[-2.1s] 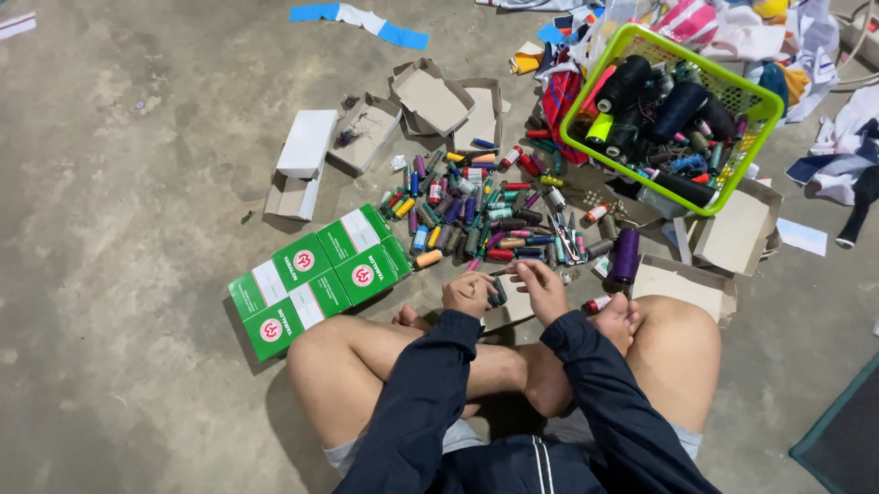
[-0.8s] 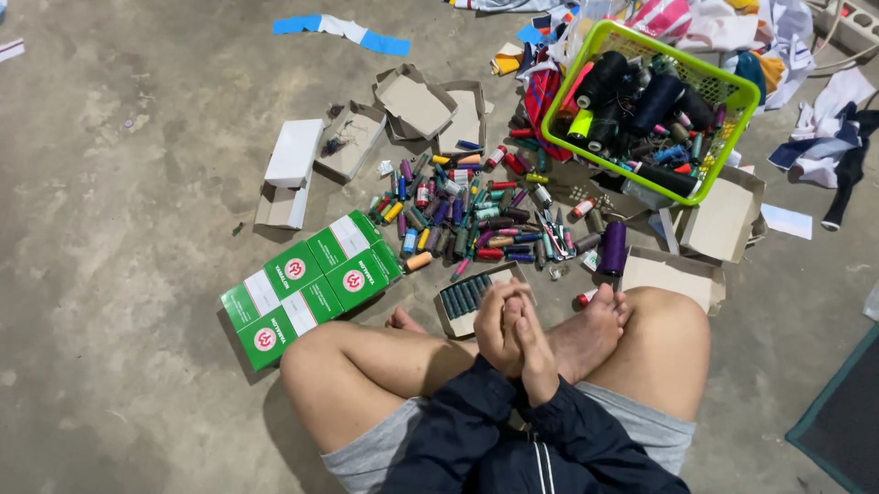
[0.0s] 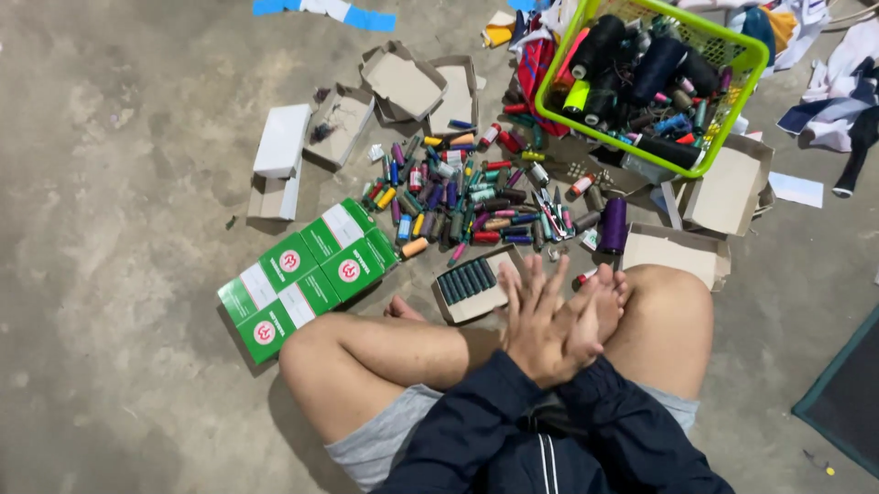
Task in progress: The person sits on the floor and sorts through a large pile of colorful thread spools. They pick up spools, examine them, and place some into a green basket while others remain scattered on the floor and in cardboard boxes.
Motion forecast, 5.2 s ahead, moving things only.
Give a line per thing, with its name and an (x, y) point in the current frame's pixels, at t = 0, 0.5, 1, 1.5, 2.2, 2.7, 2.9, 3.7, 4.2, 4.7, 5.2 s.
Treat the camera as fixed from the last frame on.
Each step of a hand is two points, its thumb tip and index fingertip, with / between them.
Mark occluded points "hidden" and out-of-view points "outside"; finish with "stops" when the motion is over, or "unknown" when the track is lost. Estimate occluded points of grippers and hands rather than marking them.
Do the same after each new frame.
lime green plastic basket of thread spools: (651, 82) (651, 82) (651, 82) (651, 82) (651, 82) (651, 82) (651, 82) (651, 82) (651, 82) (653, 87) (658, 58)
left hand: (598, 348)/(593, 278) (461, 252)/(459, 243) (439, 241)/(431, 233) (471, 240)/(469, 226) (461, 239)/(465, 234) (438, 199)/(437, 185) (445, 193)/(441, 177) (480, 238)/(482, 238) (502, 195)/(503, 182) (529, 120)/(521, 79) (520, 135)/(525, 128)
right hand: (591, 279)/(537, 256) (477, 360)/(461, 336) (525, 240)/(527, 227) (526, 236)/(526, 230) (525, 229)/(524, 228) (519, 224)/(531, 195) (525, 226)/(535, 199) (534, 240)/(544, 229) (536, 217)/(542, 201) (561, 148)/(559, 141) (576, 121)/(571, 104)

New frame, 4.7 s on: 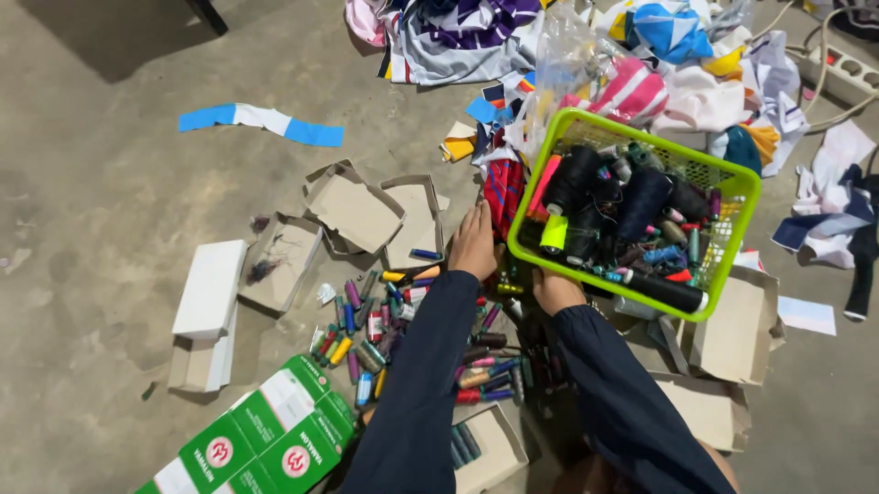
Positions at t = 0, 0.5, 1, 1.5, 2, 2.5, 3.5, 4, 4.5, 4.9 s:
lime green plastic basket of thread spools: (635, 214) (640, 196) (643, 185) (642, 190) (638, 202) stops
small dark green thread spool: hidden hidden hidden hidden hidden (505, 281) (505, 281) (505, 281) (525, 286) (587, 349)
left hand: (497, 246)/(484, 202) (489, 264)/(494, 252) (531, 280)/(533, 259) (484, 257)/(485, 235) (484, 293)/(483, 293) (462, 342)/(465, 337) (439, 343)/(442, 337) (427, 333)/(433, 328) (437, 340)/(435, 321) (475, 396)/(472, 373)
right hand: (536, 269)/(533, 258) (552, 254)/(544, 231) (561, 245)/(551, 228) (554, 251)/(547, 231) (527, 290)/(533, 267) (521, 304)/(509, 281) (525, 304)/(516, 295) (533, 297)/(539, 290) (525, 298)/(526, 279) (580, 374)/(594, 344)

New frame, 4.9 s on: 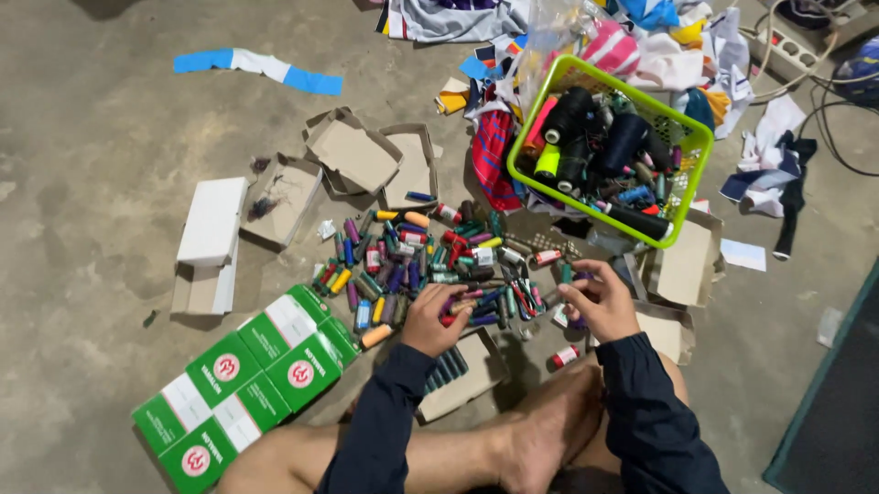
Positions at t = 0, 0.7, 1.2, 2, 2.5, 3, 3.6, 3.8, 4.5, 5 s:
large purple thread cone: (588, 292) (588, 292) (580, 294) (559, 273) (527, 345) (566, 272) (562, 278) (551, 300) (506, 350) (537, 320)
small dark green thread spool: (566, 274) (478, 399) (424, 357) (436, 358) (435, 361) (470, 381) (427, 394) (417, 389) (481, 352) (462, 366)
left hand: (468, 312)/(466, 292) (492, 398)/(495, 387) (429, 365)/(428, 352) (433, 363)/(440, 364) (423, 393)/(465, 385) (457, 400)/(478, 405) (417, 407)/(433, 407) (420, 399)/(415, 400) (480, 373)/(492, 378) (457, 380)/(472, 385)
right hand: (560, 292)/(572, 269) (496, 406)/(495, 391) (575, 298)/(596, 295) (572, 279)/(569, 267) (573, 354)/(512, 325) (594, 292)/(561, 266) (570, 292)/(565, 262) (560, 315)/(556, 276) (512, 373)/(515, 325) (542, 327)/(546, 294)

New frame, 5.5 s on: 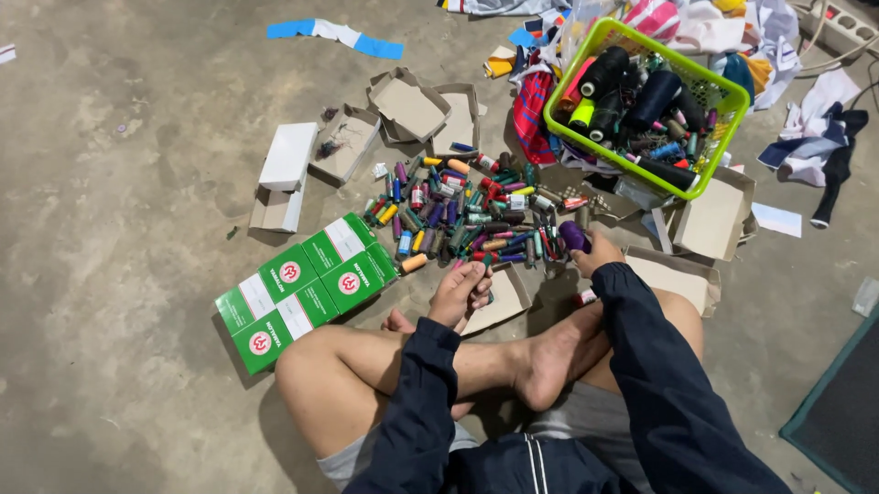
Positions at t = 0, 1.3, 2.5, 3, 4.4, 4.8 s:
large purple thread cone: (574, 239) (571, 277) stops
small dark green thread spool: (486, 263) (470, 278) (483, 312) (500, 302) (474, 292) (506, 318)
left hand: (482, 266)/(492, 274) (467, 283)/(479, 284) (494, 303)/(491, 301) (489, 305)/(489, 294) (469, 301)/(467, 282) (499, 326)/(481, 283)
right hand: (573, 248)/(590, 231) (489, 298)/(481, 299) (504, 304)/(495, 303) (500, 311)/(490, 315) (549, 311)/(536, 308) (522, 303)/(506, 296)

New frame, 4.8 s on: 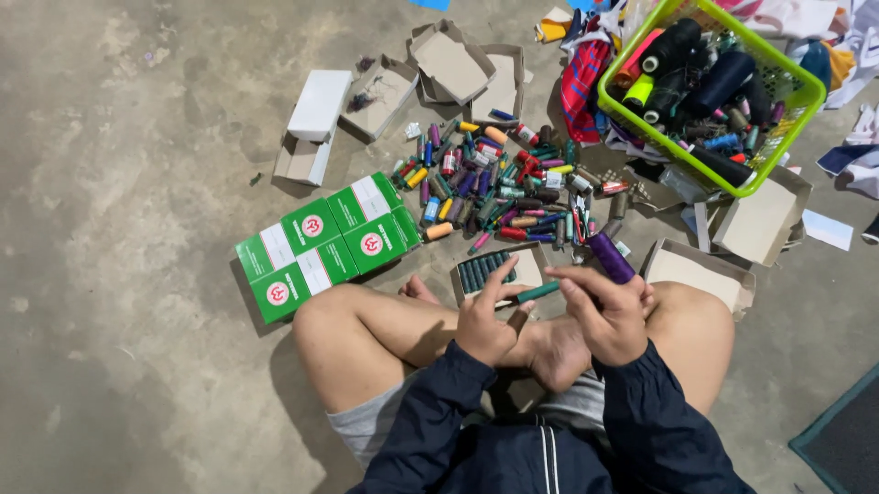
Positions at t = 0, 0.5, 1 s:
small dark green thread spool: (537, 292) (536, 279) (508, 260)
left hand: (527, 299)/(516, 253) (531, 291)/(535, 272) (504, 271)/(503, 252)
right hand: (560, 278)/(543, 270) (540, 308)/(524, 303) (529, 324)/(517, 313)

